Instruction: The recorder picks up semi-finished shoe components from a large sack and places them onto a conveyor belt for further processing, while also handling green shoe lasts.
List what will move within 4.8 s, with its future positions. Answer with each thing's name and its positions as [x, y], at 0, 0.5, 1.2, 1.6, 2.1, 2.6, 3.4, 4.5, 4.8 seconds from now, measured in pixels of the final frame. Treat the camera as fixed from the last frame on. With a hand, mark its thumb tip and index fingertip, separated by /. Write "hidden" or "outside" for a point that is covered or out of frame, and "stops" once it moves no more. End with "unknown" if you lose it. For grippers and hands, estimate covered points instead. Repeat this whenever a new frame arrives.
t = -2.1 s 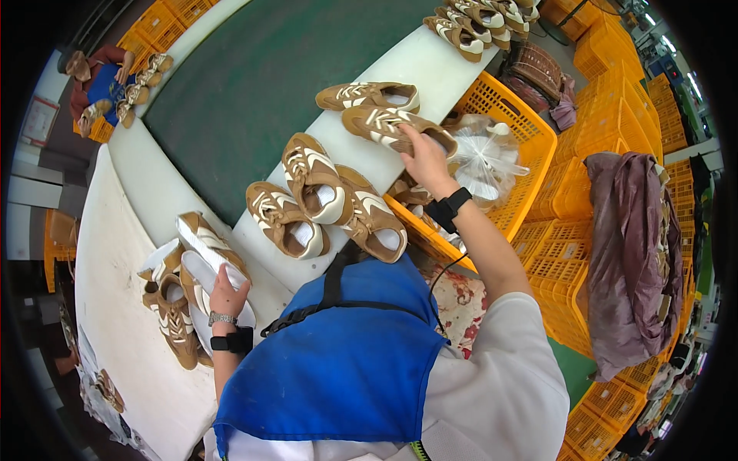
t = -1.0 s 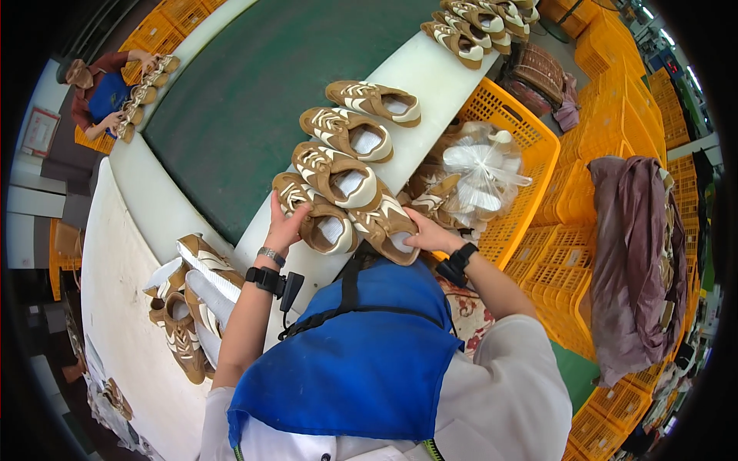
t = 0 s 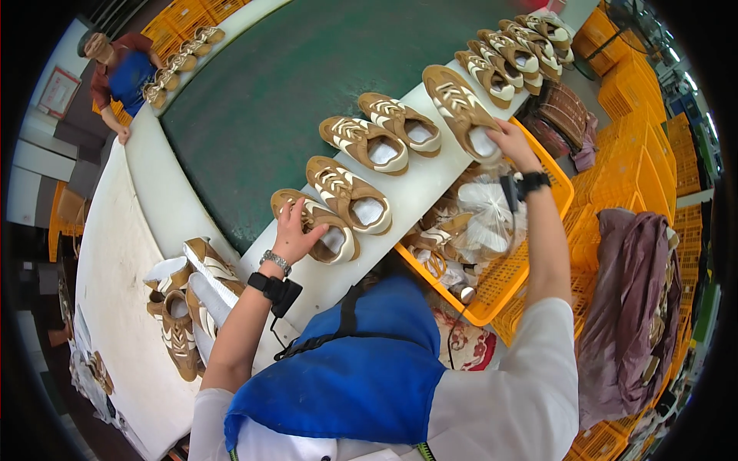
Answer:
brown sneaker upper with white stripes: [399, 122] [390, 116] [423, 146] [423, 146] [423, 146] [423, 146] hidden hidden hidden
brown sneaker upper with white stripes: [314, 225] [294, 276] stops
brown sneaker upper with white stripes: [464, 112] [443, 118] [443, 118] [443, 118] hidden hidden hidden hidden hidden
brown sneaker upper with white stripes: [438, 236] [438, 236] [444, 235] [510, 184] [472, 155] [428, 126] stops
brown sneaker upper with white stripes: [213, 265] [213, 265] [213, 265] [213, 265] [213, 265] [190, 281] [161, 241] [97, 249] [97, 249]
brown sneaker upper with white stripes: [210, 300] [210, 300] [210, 300] [210, 300] [210, 300] [210, 300] [210, 300] [214, 258] [245, 244]
brown sneaker upper with white stripes: [179, 334] [179, 334] [179, 334] [179, 334] [179, 334] [179, 334] [179, 334] [179, 334] [184, 320]
left hand: [323, 230]/[301, 199] [318, 250]/[296, 218] [329, 265]/[316, 232] [276, 287]/[267, 265] [251, 310]/[220, 299] [186, 298]/[189, 296] [225, 327]/[223, 326] [186, 330]/[174, 321] [186, 348]/[167, 348]
right hand: [487, 136]/[484, 124] [396, 145]/[406, 137] [453, 223]/[461, 225] [513, 174]/[519, 172] [375, 131]/[375, 107] [258, 247]/[227, 223] [204, 228]/[194, 203] [236, 229]/[234, 236] [271, 217]/[273, 220]

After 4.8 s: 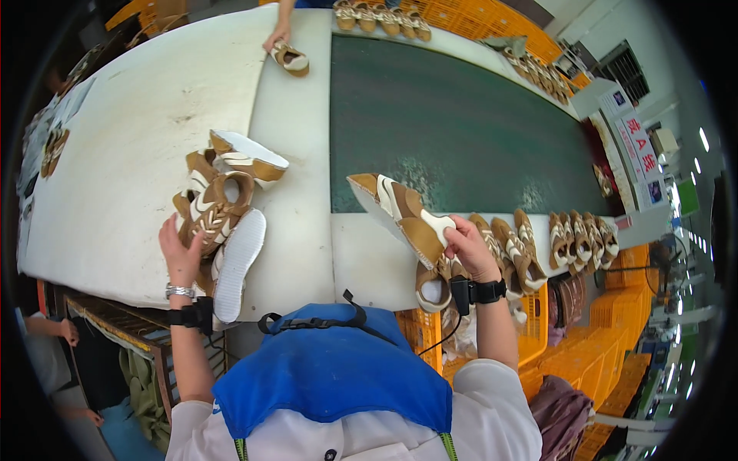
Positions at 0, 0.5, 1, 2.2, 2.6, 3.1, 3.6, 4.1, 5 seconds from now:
brown sneaker upper with white stripes: [401, 219] [472, 246] stops
brown sneaker upper with white stripes: [219, 210] [219, 216] [239, 224] [317, 229] [447, 202] [477, 210] [520, 212] [496, 244] [496, 244]
brown sneaker upper with white stripes: [238, 263] [238, 263] [259, 281] [406, 265] stops
brown sneaker upper with white stripes: hidden hidden hidden [293, 286] [301, 278] [298, 282] [312, 277] [301, 254] [416, 189]
left hand: [195, 235]/[175, 216] [200, 240]/[193, 231] [223, 255]/[214, 246] [255, 263]/[262, 252] [287, 316]/[282, 280] [283, 295]/[278, 260] [312, 296]/[316, 250] [300, 274]/[291, 237] [252, 233]/[265, 227]
right hand: [448, 224]/[438, 224] [476, 275]/[483, 261] [274, 286]/[262, 261] [366, 246]/[369, 233] [466, 224]/[471, 225] [523, 251]/[508, 238] [508, 247]/[518, 242] [499, 258]/[504, 249] [455, 237]/[443, 228]

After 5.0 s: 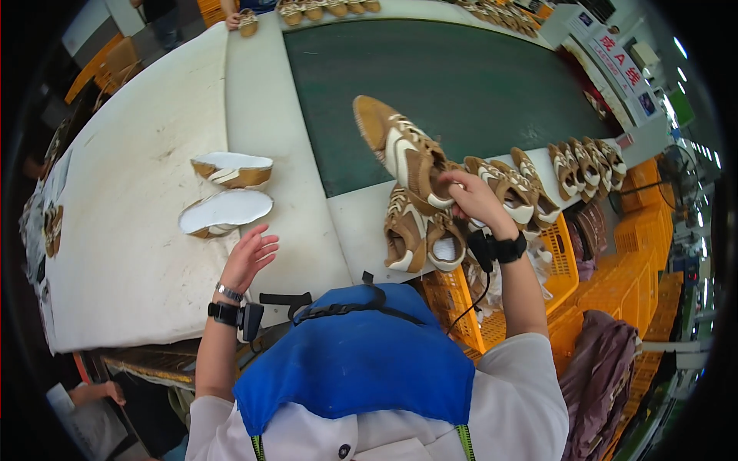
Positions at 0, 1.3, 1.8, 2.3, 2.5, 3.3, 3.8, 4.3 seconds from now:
brown sneaker upper with white stripes: [405, 230] [405, 230] [405, 230] [405, 230] [405, 230] [405, 230] [405, 230] [427, 255]
brown sneaker upper with white stripes: [404, 152] [238, 61] stops
brown sneaker upper with white stripes: [232, 169] [236, 170] [256, 166] [296, 186] [305, 186] [227, 96] stops
brown sneaker upper with white stripes: [226, 213] [235, 212] [208, 221] [251, 240] [253, 245] [239, 268] [366, 158] [567, 142]
left hand: [256, 236]/[268, 228] [217, 232]/[216, 197] [212, 243]/[228, 227] [267, 265]/[254, 256] [260, 267]/[250, 256] [251, 286]/[241, 276] [331, 245]/[325, 221] [404, 273]/[402, 229]
right hand: [454, 189]/[440, 184] [256, 183]/[262, 155] [295, 160]/[285, 180] [293, 204]/[292, 186] [290, 233]/[279, 211] [233, 210]/[222, 201] [414, 210]/[408, 180] [576, 177]/[574, 165]

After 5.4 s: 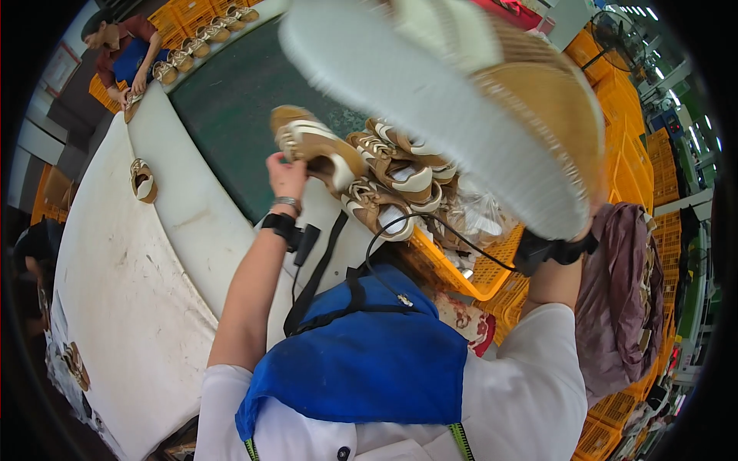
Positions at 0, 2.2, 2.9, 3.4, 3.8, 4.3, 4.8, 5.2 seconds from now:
brown sneaker upper with white stripes: [317, 148] [333, 216] stops
brown sneaker upper with white stripes: [461, 104] [456, 120] stops
left hand: [304, 162]/[286, 153] [501, 361]/[494, 371] [489, 363]/[484, 372] [497, 407]/[503, 412] [467, 369]/[468, 370] [466, 381]/[478, 380] [464, 376]/[463, 373] [469, 376]/[472, 369]
right hand: [599, 153]/[547, 95] [574, 229]/[556, 215] [527, 291]/[530, 282] unknown

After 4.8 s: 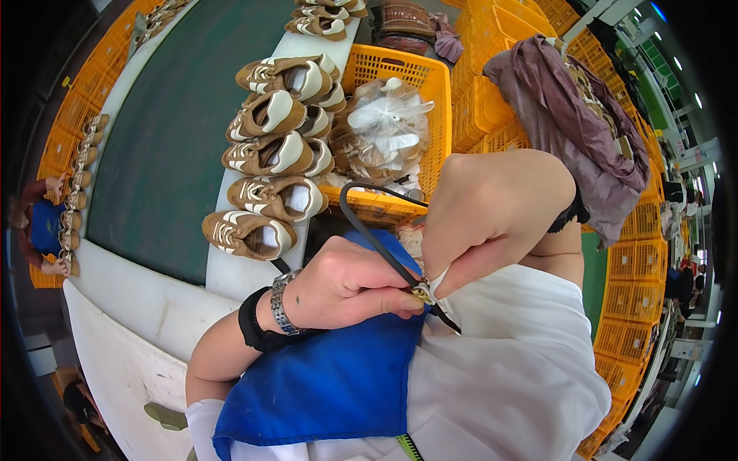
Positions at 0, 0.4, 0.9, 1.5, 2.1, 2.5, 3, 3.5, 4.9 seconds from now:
left hand: [413, 307]/[413, 303] [422, 302]/[420, 293] [442, 310]/[436, 296] [298, 250]/[289, 230] [352, 364]/[345, 374] [369, 372]/[367, 377] [373, 410]/[370, 414] [429, 407]/[430, 408] [585, 192]/[595, 169]
right hand: [442, 292]/[446, 280] [442, 279]/[454, 266] [456, 278]/[451, 268] outside [276, 358]/[264, 370] [286, 354]/[271, 367] [275, 348]/[257, 367] [390, 455]/[400, 458] [638, 172]/[633, 162]

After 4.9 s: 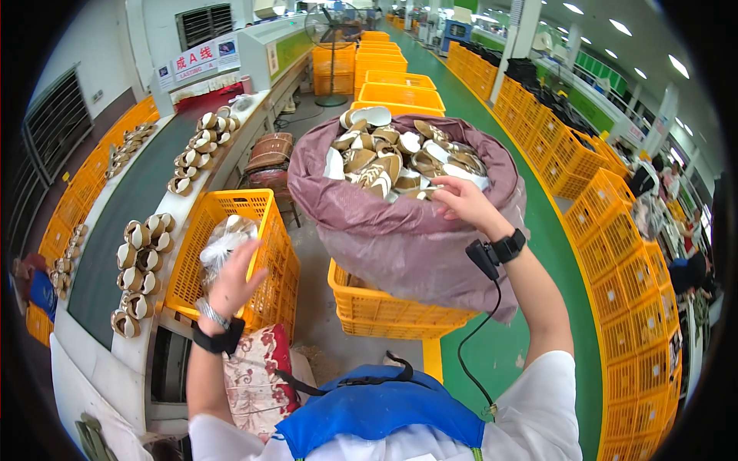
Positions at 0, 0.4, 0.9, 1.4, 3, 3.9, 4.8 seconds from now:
brown sneaker upper with white stripes: [367, 118] [367, 118] [372, 117] [352, 92] [347, 152] [337, 163] [373, 126]
bunch of brown sneaker uppers: hidden [392, 138] [392, 138] [397, 136] [397, 148] [374, 141] [402, 104]
left hand: [265, 271]/[263, 241] [312, 91]/[321, 66] [365, 123]/[361, 116] [345, 99]/[349, 101] [336, 151]/[341, 136] [334, 149]/[332, 159] [368, 110]/[387, 119]
right hand: [438, 197]/[433, 188] [433, 140]/[433, 142] [392, 135]/[420, 140] [396, 144]/[424, 148] [407, 149]/[412, 160] [378, 149]/[376, 167] [405, 123]/[406, 128]

